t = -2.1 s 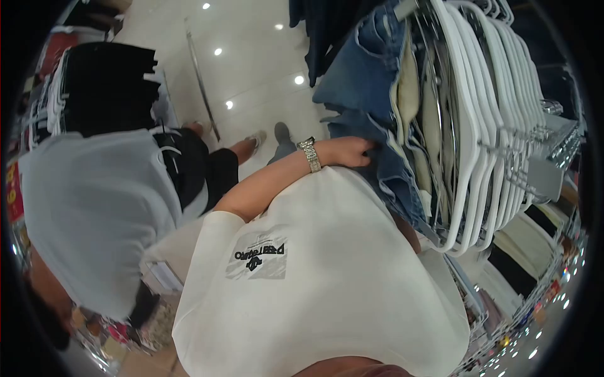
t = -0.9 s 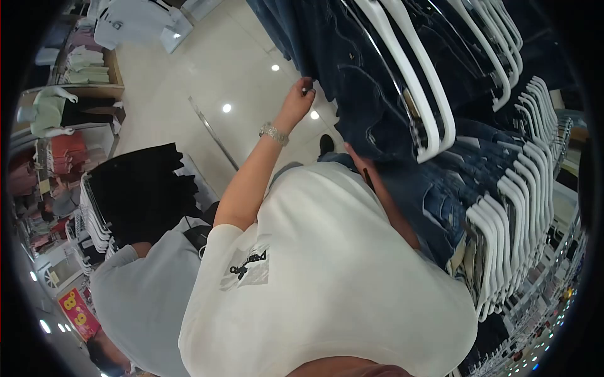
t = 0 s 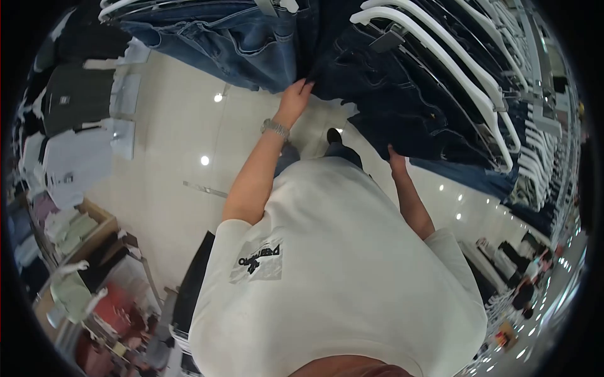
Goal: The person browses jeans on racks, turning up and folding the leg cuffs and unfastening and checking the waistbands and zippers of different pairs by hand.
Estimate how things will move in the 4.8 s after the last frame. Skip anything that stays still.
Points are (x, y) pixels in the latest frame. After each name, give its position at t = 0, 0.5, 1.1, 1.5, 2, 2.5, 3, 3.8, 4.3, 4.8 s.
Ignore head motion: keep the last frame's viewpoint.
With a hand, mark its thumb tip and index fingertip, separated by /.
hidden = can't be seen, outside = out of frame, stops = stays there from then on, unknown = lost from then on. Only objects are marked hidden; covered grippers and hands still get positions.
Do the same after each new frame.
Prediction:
dark indigo denim shorts with brass button: (387, 94) (363, 111) (352, 110) (362, 104) (361, 116) (371, 162) (399, 172) (408, 168) (420, 164) (423, 168)
left hand: (312, 83)/(308, 84) (283, 102)/(279, 111) (261, 138)/(257, 148) (265, 120)/(261, 130) (259, 114)/(255, 123) (318, 160)/(335, 142) (411, 170)/(409, 162) (411, 168)/(423, 158) (392, 164)/(402, 166) (390, 167)/(403, 170)
right hand: (388, 144)/(393, 141) (377, 166)/(374, 163) (366, 157)/(363, 155) (412, 159)/(415, 148) (406, 149)/(414, 144) (416, 165)/(410, 162) (425, 173)/(417, 163) (427, 168)/(425, 164) (418, 191)/(423, 185) (439, 194)/(442, 186)

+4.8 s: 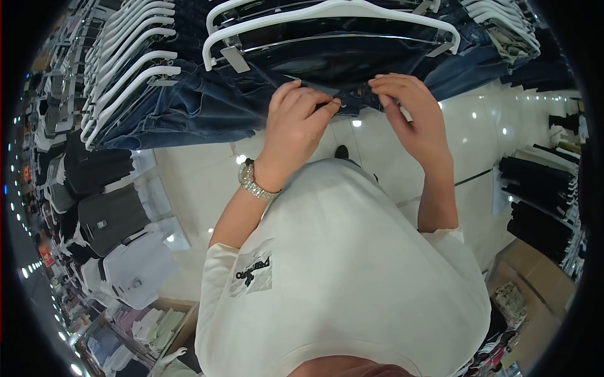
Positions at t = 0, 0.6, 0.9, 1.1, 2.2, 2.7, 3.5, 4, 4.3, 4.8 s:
left hand: (327, 114)/(336, 106) (332, 117)/(341, 111) (333, 119)/(341, 113) (333, 119)/(340, 113) (336, 106)/(335, 98) (348, 104)/(341, 98) (349, 101)/(343, 98) (349, 103)/(342, 98) (350, 106)/(341, 99) (345, 102)/(341, 97)
right hand: (386, 99)/(379, 90) (400, 81)/(396, 102) (377, 84)/(378, 97) (385, 97)/(381, 102) (375, 102)/(364, 111) (372, 103)/(364, 114) stops

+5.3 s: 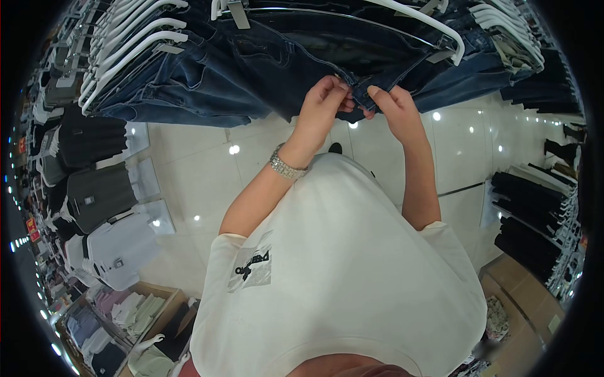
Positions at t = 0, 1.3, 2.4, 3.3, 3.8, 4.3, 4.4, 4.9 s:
dark indigo denim shorts with brass button: (340, 71) (353, 77) (340, 74) (333, 80) (331, 76) (330, 70) (330, 70) (332, 79)
left hand: (346, 85)/(350, 90) (332, 53)/(330, 32) (293, 66)/(286, 63) (273, 92)/(280, 76) (285, 91)/(290, 77) (291, 60)/(287, 60) (306, 67)/(294, 63) (262, 93)/(272, 75)
right hand: (371, 89)/(363, 96) (399, 107)/(393, 115) (385, 111)/(383, 117) (398, 107)/(391, 110) (398, 106)/(391, 111) (389, 106)/(384, 111) (387, 105)/(385, 113) (391, 110)/(384, 113)

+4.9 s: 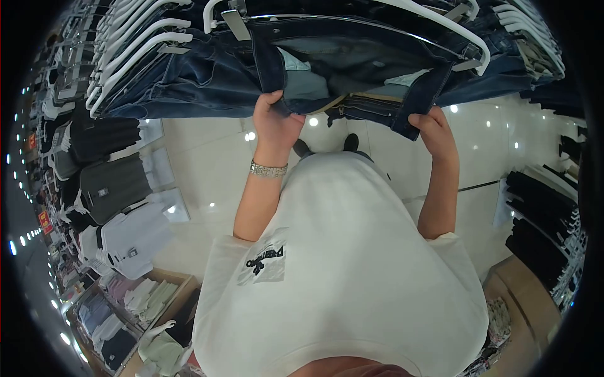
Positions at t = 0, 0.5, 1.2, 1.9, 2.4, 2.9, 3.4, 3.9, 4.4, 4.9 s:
dark indigo denim shorts with brass button: (349, 80) (352, 84) (344, 81) (349, 72) (349, 57) (346, 58) (350, 58) (354, 57) (350, 55) (347, 53)
left hand: (275, 94)/(285, 75) (283, 94)/(298, 76) (278, 81)/(312, 67) (301, 90)/(312, 84) (315, 51)/(323, 66) (327, 64)/(334, 58) (356, 82)/(351, 82) (369, 79)/(370, 82) (361, 64)/(367, 65) (265, 155)/(270, 149)
right hand: (411, 115)/(403, 117) (426, 100)/(417, 110) (305, 72)/(296, 85) (344, 109)/(336, 102) (354, 82)/(346, 80) (367, 67)/(358, 74) (368, 84)/(364, 89) (353, 87)/(360, 83) (351, 85)/(356, 87) (355, 134)/(360, 137)

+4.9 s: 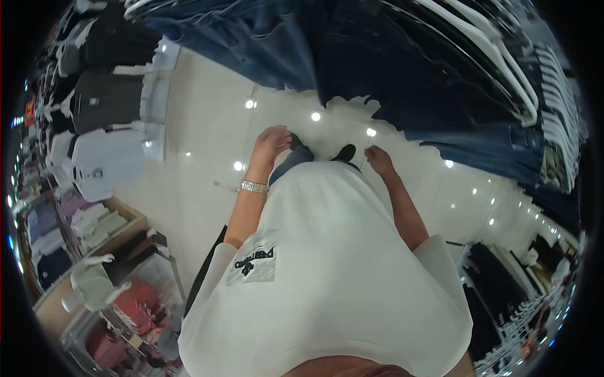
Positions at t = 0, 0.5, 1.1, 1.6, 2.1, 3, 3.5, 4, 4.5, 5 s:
medium blue denim shorts on white hanger: (245, 42) (206, 50) (247, 40) (139, 20) (135, 18) (192, 63) (140, 61) (148, 73) (188, 77) (189, 70)
blue denim shorts on white hanger: hidden hidden hidden (196, 11) (196, 11) (215, 60) (181, 50) (187, 59) (221, 60) (218, 56)
left hand: (280, 132)/(285, 129) (227, 121)/(235, 117) (184, 87)/(191, 83) (196, 44)/(192, 29) (195, 54)/(202, 50) (180, 45)/(184, 37) (180, 87)/(188, 81) (176, 98)/(185, 96) (173, 57)/(182, 48) (170, 35)/(180, 25)
right hand: (365, 150)/(368, 153) (309, 65)/(318, 57) (323, 72)/(331, 73) (321, 82)/(329, 79) (286, 100)/(287, 103) (226, 96)/(235, 95) (216, 99)/(224, 89) (225, 106)/(234, 99) (229, 99)/(238, 101) (228, 86)/(237, 87)

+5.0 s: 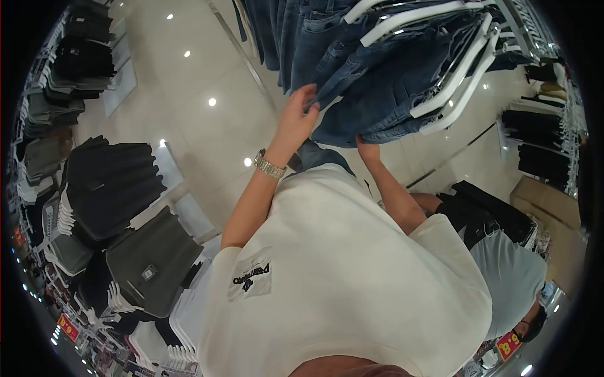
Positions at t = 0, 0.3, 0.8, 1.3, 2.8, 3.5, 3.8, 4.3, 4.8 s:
medium blue denim shorts on white hanger: (401, 130) (402, 125) (399, 139) (399, 146) (398, 141) (376, 119) (380, 120) (374, 136) (363, 137)
blue denim shorts on white hanger: (382, 106) (396, 111) (393, 123) (389, 127) (386, 129) (364, 111) (368, 110) (373, 123) (367, 123)
blue denim shorts with frayed hem: (344, 71) (364, 75) (372, 102) (372, 108) (370, 116) (352, 91) (356, 100) (354, 105) (359, 106)
washed blue denim shorts on white hanger: hidden hidden hidden (334, 68) (299, 50) (323, 77) (343, 86) (329, 58) (329, 58)
left hand: (317, 105)/(314, 88) (355, 105)/(351, 94) (346, 98)/(346, 99) (339, 127)/(349, 119) (283, 35)/(286, 38) (319, 116)/(307, 118) (324, 127)/(313, 125) (231, 72)/(240, 68) (199, 44)/(207, 43)
right hand: (356, 135)/(362, 130) (344, 115)/(350, 106) (321, 100)/(326, 94) (328, 117)/(334, 118) (374, 145)/(374, 151) (330, 131)/(330, 134) (298, 127)/(301, 122) (328, 126)/(327, 130) (263, 81)/(267, 85)

